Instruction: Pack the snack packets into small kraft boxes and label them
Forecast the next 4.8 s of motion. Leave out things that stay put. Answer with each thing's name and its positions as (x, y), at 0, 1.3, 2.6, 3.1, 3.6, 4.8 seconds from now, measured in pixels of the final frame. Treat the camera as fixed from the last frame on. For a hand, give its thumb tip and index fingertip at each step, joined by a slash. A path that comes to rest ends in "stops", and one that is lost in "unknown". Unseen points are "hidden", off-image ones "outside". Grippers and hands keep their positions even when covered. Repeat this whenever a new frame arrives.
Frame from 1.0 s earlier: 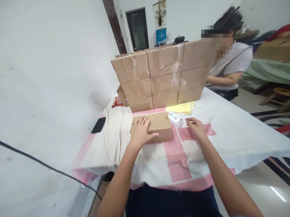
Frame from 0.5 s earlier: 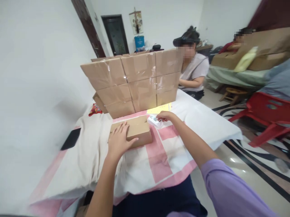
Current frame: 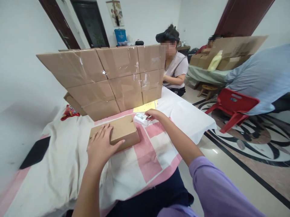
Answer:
left hand: (121, 139)/(112, 127) (122, 137)/(111, 127) (122, 137)/(110, 127) (121, 137)/(111, 127) (122, 137)/(114, 125) (128, 134)/(120, 123)
right hand: (142, 114)/(144, 116) (145, 119)/(148, 121) (149, 121)/(150, 123) (148, 122)/(149, 124) (147, 119)/(149, 123) (118, 118)/(121, 120)

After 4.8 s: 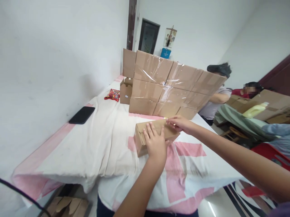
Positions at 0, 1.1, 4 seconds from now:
small piece of clear tape: (126, 96) (126, 96) (132, 90)
left hand: (167, 141)/(163, 127) (168, 140)/(162, 128) (127, 93)/(125, 93)
right hand: (166, 122)/(167, 125) (168, 129)/(178, 132) unknown

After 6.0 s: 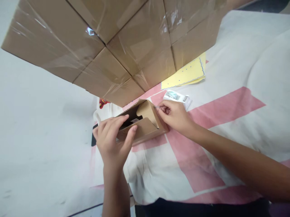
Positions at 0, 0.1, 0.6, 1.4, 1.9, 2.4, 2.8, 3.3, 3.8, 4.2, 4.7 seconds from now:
small kraft box: (140, 125) (140, 123) (143, 118) (139, 118) (138, 119) (138, 119) (134, 123) (131, 131) (134, 131) (134, 130) (131, 133)
small piece of clear tape: hidden hidden (140, 116) (137, 117) (136, 118) (133, 118) (134, 115) (134, 119) hidden hidden hidden
left hand: (131, 125)/(130, 118) (134, 124)/(133, 116) (135, 118)/(133, 112) (133, 119)/(131, 113) (132, 117)/(130, 114) (128, 116)/(126, 111) (131, 112)/(132, 108) (132, 117)/(134, 109) (136, 116)/(136, 107) (136, 112)/(135, 105) (137, 117)/(137, 113)
right hand: (159, 108)/(160, 113) (160, 107)/(160, 111) (162, 111)/(159, 113) (161, 119)/(154, 117) (161, 118)/(154, 114) (159, 118)/(154, 115) (153, 119)/(144, 108) (146, 125)/(140, 118) (147, 127)/(140, 118) stops

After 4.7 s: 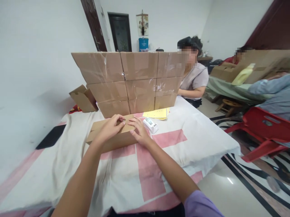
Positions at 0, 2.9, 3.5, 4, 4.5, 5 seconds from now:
small kraft box: (84, 99) (84, 99) (74, 103) (88, 131) (127, 142) (127, 142)
red snack packet: (75, 109) (70, 106) (54, 104) (57, 106) (62, 109) (72, 116)
left hand: (124, 122)/(124, 121) (77, 106)/(76, 107) (60, 109)/(57, 107) unknown
right hand: (128, 132)/(126, 125) (85, 109)/(89, 98) (77, 106)/(82, 102) (67, 166)/(67, 164) (104, 157)/(101, 162) (92, 125)/(93, 114)

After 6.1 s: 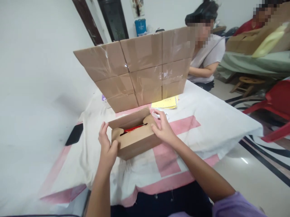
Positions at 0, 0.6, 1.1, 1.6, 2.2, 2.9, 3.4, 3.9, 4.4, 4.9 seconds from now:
left hand: (116, 139)/(108, 123) (135, 141)/(132, 129) (138, 143)/(132, 128) (137, 142)/(131, 129) (137, 143)/(131, 130) (137, 143)/(131, 129) (136, 143)/(131, 130) (136, 143)/(131, 130) (137, 142)/(131, 130) (137, 139)/(132, 128)
right hand: (152, 125)/(152, 112) (152, 123)/(147, 120) (163, 110)/(165, 115) (164, 113)/(164, 113) (167, 115)/(168, 116) (169, 116)/(173, 117) (167, 116)/(171, 119) (166, 117)/(171, 119) (167, 119)/(172, 119) (168, 116)/(173, 119)

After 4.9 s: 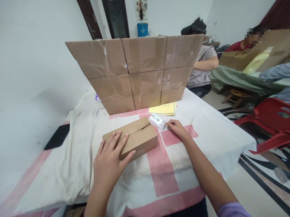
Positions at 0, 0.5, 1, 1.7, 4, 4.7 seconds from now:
small kraft box: (132, 139) (128, 139) (127, 139) (128, 136) (134, 138) (134, 136)
left hand: (131, 149)/(126, 135) (132, 148)/(127, 135) (132, 149)/(128, 135) (131, 147)/(126, 134) (113, 192)/(121, 200) (104, 177)/(97, 194)
right hand: (166, 123)/(170, 127) (138, 129)/(144, 130) (144, 134)/(144, 113) (139, 125)/(141, 114) (144, 128)/(145, 118) (144, 124)/(145, 119)

